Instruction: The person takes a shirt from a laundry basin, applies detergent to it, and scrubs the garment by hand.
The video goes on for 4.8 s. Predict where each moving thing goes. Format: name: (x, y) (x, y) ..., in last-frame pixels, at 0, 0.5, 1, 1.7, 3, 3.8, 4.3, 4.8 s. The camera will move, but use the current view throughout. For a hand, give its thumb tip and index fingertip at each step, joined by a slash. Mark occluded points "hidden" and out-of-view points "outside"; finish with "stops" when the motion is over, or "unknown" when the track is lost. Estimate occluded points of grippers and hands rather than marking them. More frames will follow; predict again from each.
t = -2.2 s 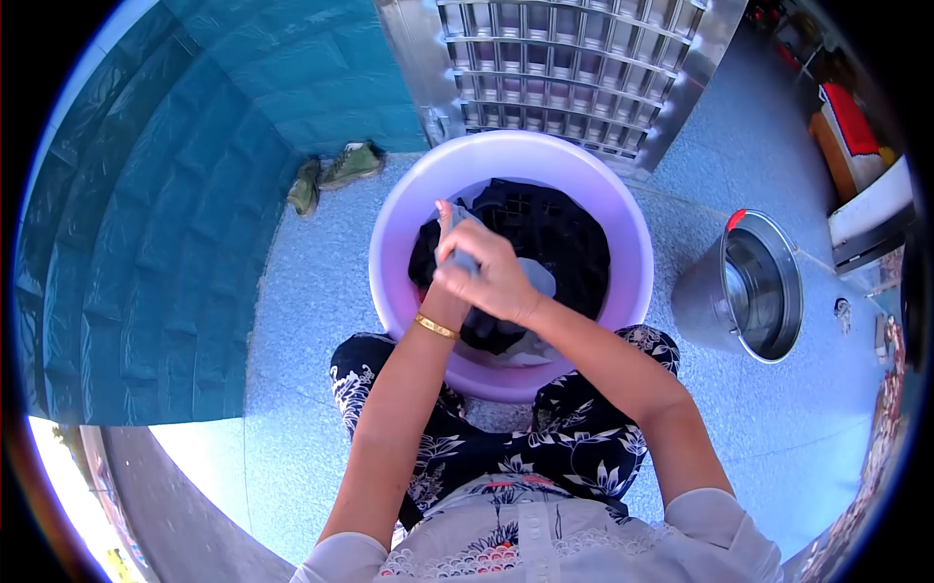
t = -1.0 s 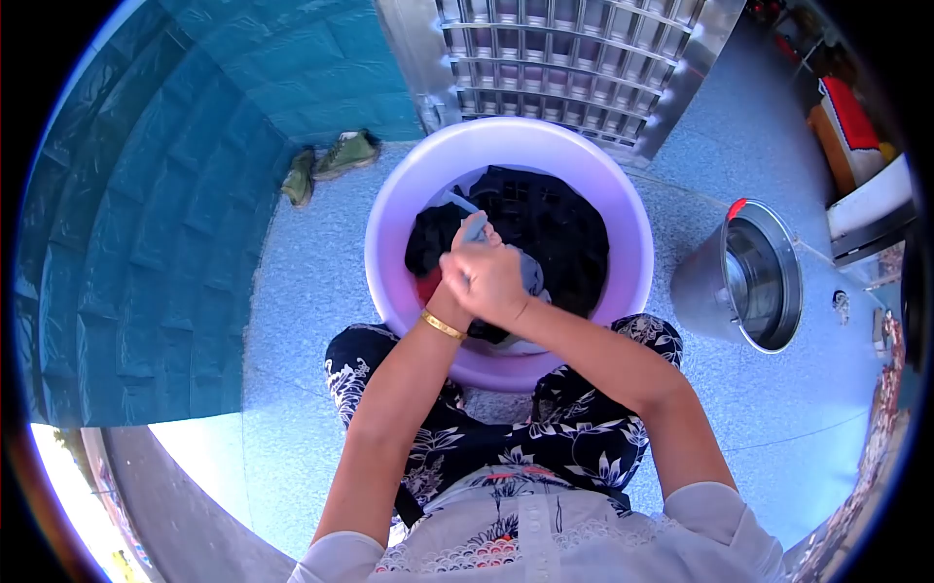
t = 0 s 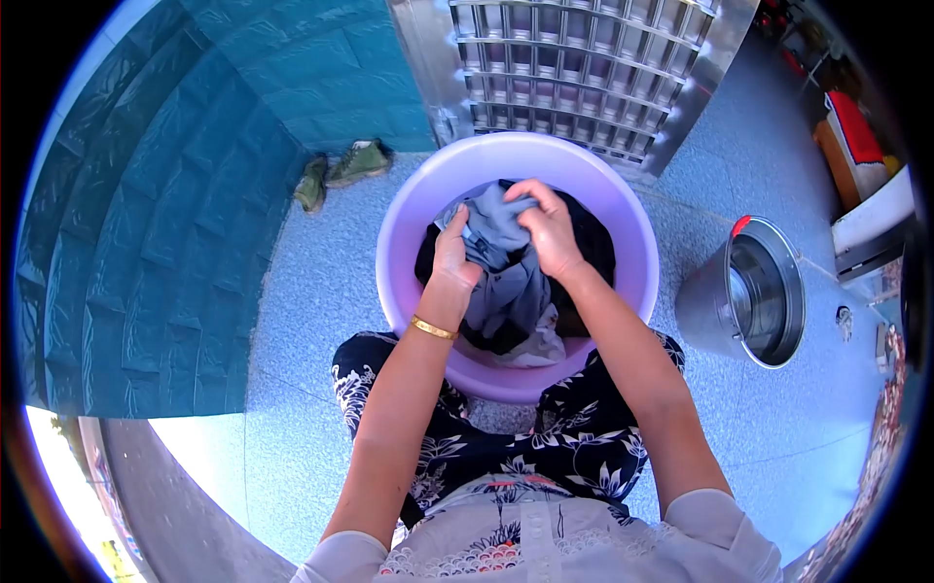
grey-blue shirt: (502, 255) (533, 286) (535, 288) (501, 244) (528, 279) (549, 238) (501, 256) (506, 256)
left hand: (460, 202)/(475, 199) (472, 234)/(490, 237) (481, 234)/(488, 243) (452, 200)/(453, 194) (478, 230)/(482, 246) (526, 274)/(508, 229) (448, 193)/(469, 186) (463, 206)/(474, 205)
right hand: (520, 220)/(509, 202) (456, 262)/(475, 275) (468, 277)/(479, 283) (534, 213)/(520, 203) (457, 276)/(476, 288) (619, 165)/(606, 153) (522, 217)/(530, 216) (518, 210)/(515, 206)

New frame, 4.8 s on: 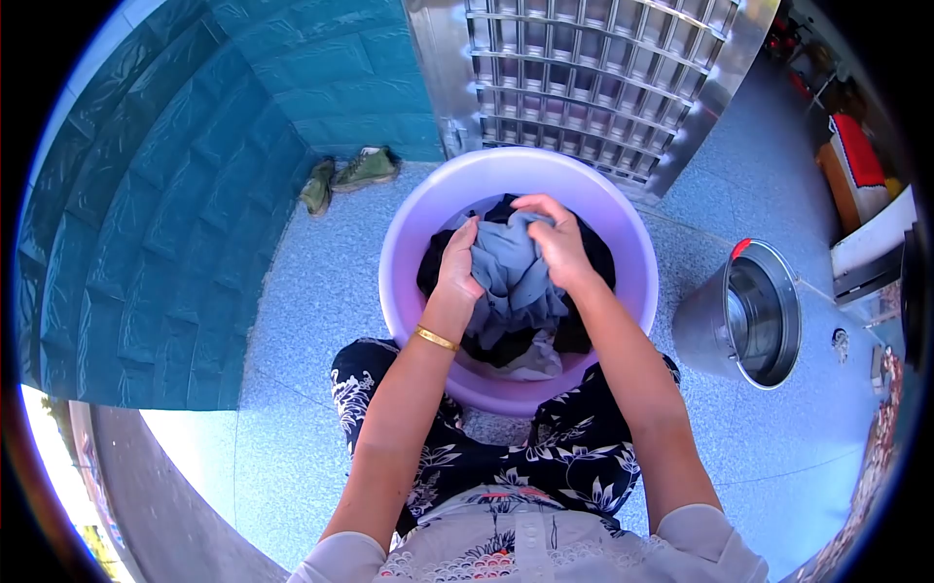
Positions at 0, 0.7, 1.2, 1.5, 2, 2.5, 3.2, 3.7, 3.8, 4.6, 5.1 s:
grey-blue shirt: (511, 270) (543, 301) (525, 307) (517, 290) (522, 259) (522, 299) (521, 297) (499, 235) (506, 241) (494, 315) (525, 291)
left hand: (470, 219)/(481, 218) (484, 237)/(491, 247) (514, 239)/(528, 245) (513, 227)/(505, 233) (477, 216)/(494, 203) (500, 236)/(513, 237) (547, 281)/(541, 256) (433, 194)/(459, 185) (447, 201)/(468, 190) (473, 237)/(484, 238) (477, 244)/(483, 248)
right hand: (526, 225)/(523, 222) (465, 275)/(482, 282) (506, 223)/(521, 238) (516, 271)/(522, 253) (569, 207)/(558, 200) (513, 222)/(520, 236) (549, 188)/(527, 212) (541, 223)/(533, 204) (546, 222)/(539, 196) (483, 260)/(492, 259) (466, 282)/(479, 284)

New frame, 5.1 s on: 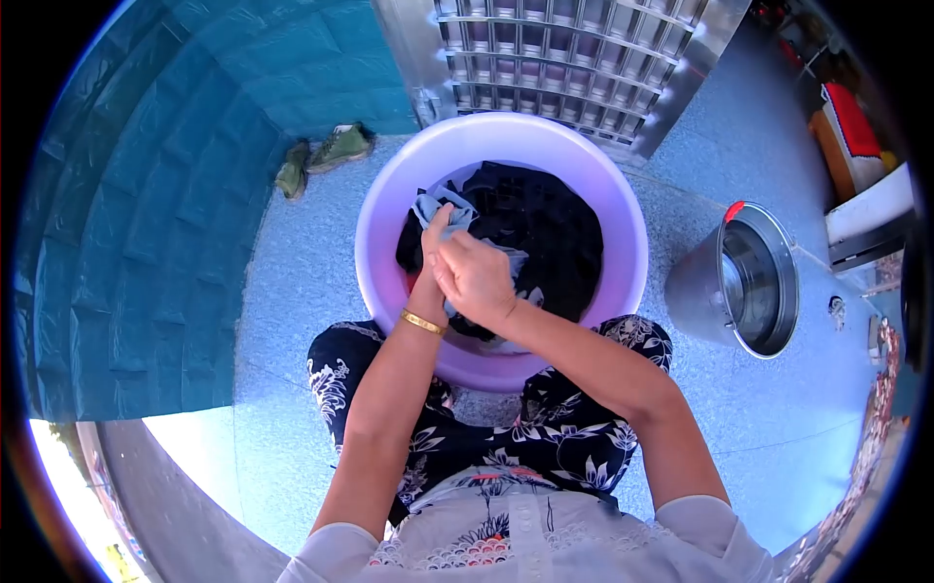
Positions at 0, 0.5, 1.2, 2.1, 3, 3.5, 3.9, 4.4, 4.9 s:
grey-blue shirt: (504, 262) (535, 268) (499, 278) (538, 257) (510, 263) (506, 232) (499, 298) (505, 285) (508, 267)
left hand: (451, 216)/(458, 219) (484, 199)/(451, 197) (525, 315)/(526, 286) (531, 248)/(519, 227) (490, 232)/(477, 200) (457, 165)/(467, 162) (475, 188)/(489, 206) (494, 205)/(501, 210) (495, 177)/(507, 188)
right hand: (437, 259)/(450, 259) (590, 244)/(597, 240) (527, 306)/(539, 276) (581, 182)/(576, 182) (556, 199)/(546, 185) (549, 181)/(547, 159) (480, 207)/(489, 217) (500, 192)/(503, 207) (511, 171)/(518, 187)

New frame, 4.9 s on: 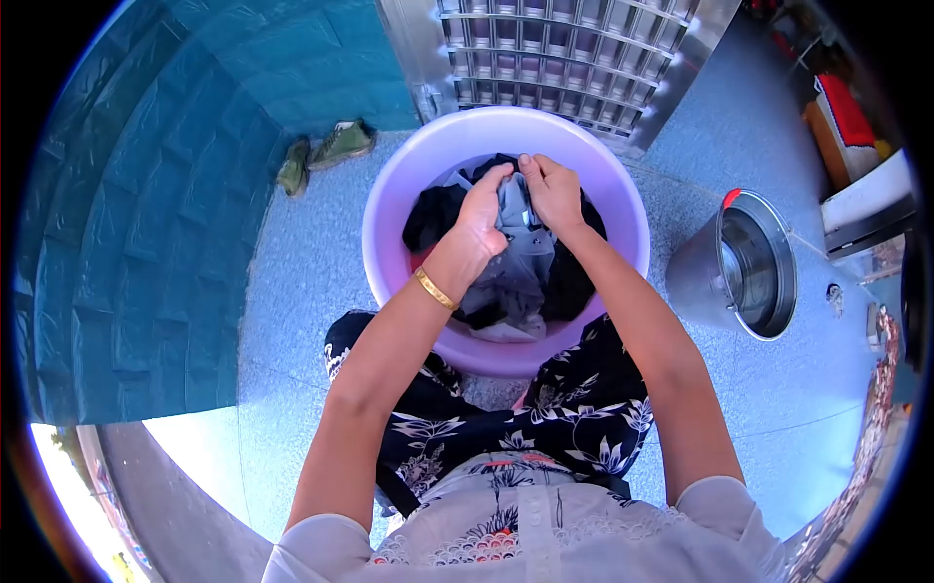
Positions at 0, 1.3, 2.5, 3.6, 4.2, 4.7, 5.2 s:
grey-blue shirt: (518, 251) (471, 201) (461, 193) (470, 189) (511, 233) (508, 248) (511, 267)
left hand: (505, 163)/(516, 174) (409, 147)/(456, 140) (377, 138)/(411, 126) (393, 136)/(461, 119) (403, 163)/(435, 155) (429, 165)/(488, 161) (494, 188)/(517, 199)
right hand: (520, 158)/(525, 174) (501, 147)/(503, 161) (542, 201)/(546, 199) (506, 174)/(517, 168) (635, 148)/(621, 148) (496, 209)/(500, 210) (519, 229)/(529, 213)

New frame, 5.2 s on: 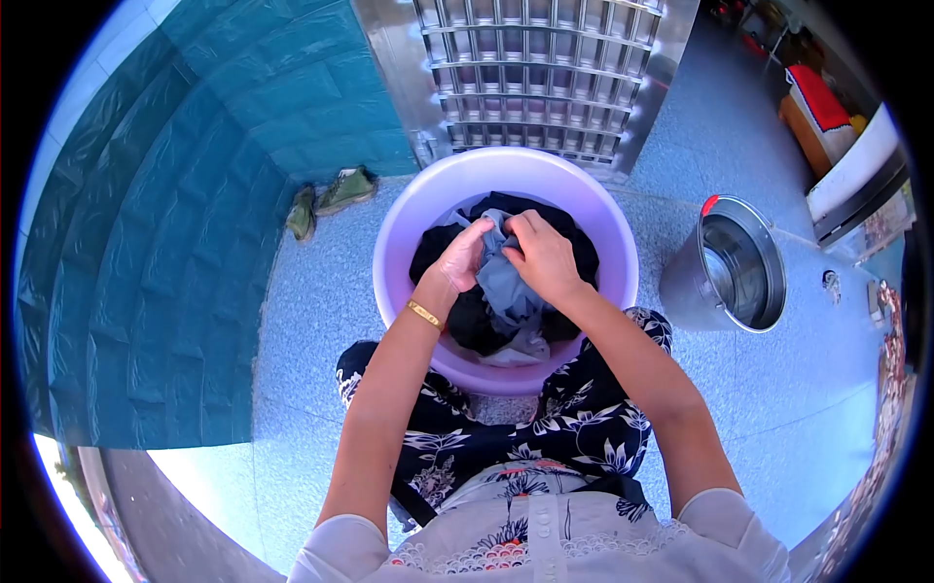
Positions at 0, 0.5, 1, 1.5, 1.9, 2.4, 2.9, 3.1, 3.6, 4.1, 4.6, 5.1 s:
grey-blue shirt: (506, 281) (504, 266) (521, 266) (521, 276) (513, 281) (512, 278) (505, 271) (506, 265) (490, 297) (522, 271) (516, 298) (530, 286)
left hand: (486, 213)/(508, 222) (484, 222)/(482, 216) (500, 244)/(499, 218) (491, 231)/(493, 230) (474, 250)/(476, 245) (482, 258)/(485, 243) (453, 199)/(484, 204) (445, 199)/(495, 198) (450, 220)/(496, 227) (512, 248)/(509, 248) (486, 236)/(503, 241) (474, 232)/(479, 244)
right hand: (510, 246)/(517, 230) (528, 235)/(532, 236) (537, 219)/(536, 219) (618, 197)/(615, 196) (623, 343)/(624, 336) (605, 344)/(609, 344) (658, 247)/(657, 247) (537, 236)/(539, 233) (475, 252)/(483, 216) (545, 192)/(534, 199) (500, 221)/(503, 239) (465, 255)/(474, 266)

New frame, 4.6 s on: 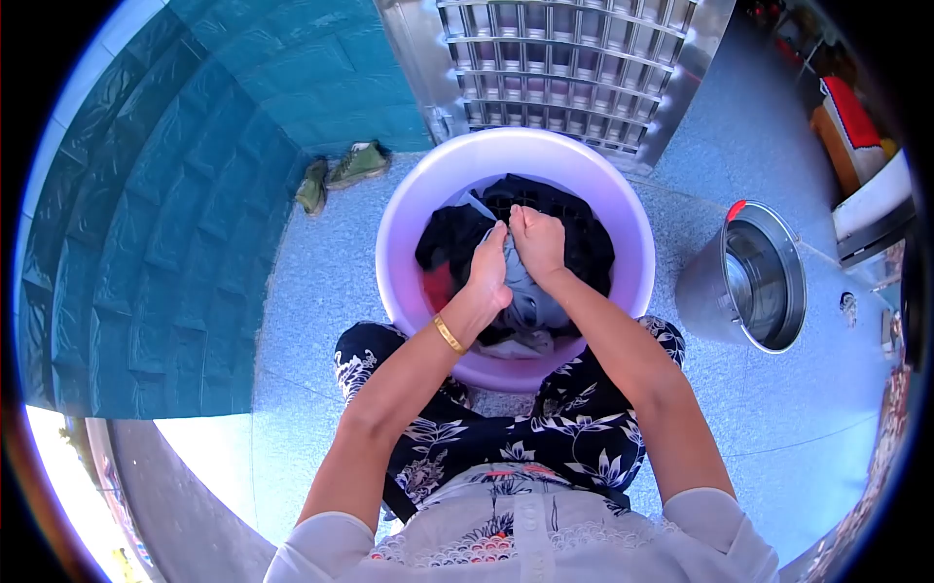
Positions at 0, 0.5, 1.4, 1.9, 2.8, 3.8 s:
grey-blue shirt: (525, 291) (540, 281) (543, 279) (541, 264) (545, 256) (521, 310)
left hand: (498, 223)/(516, 230) (486, 218)/(490, 231) (483, 215)/(489, 238) (546, 246)/(527, 233) (514, 244)/(517, 231) (471, 204)/(484, 213)
right hand: (514, 208)/(517, 227) (473, 244)/(483, 256) (471, 259)/(480, 265) (583, 164)/(561, 173) (612, 155)/(592, 167) (486, 282)/(487, 277)

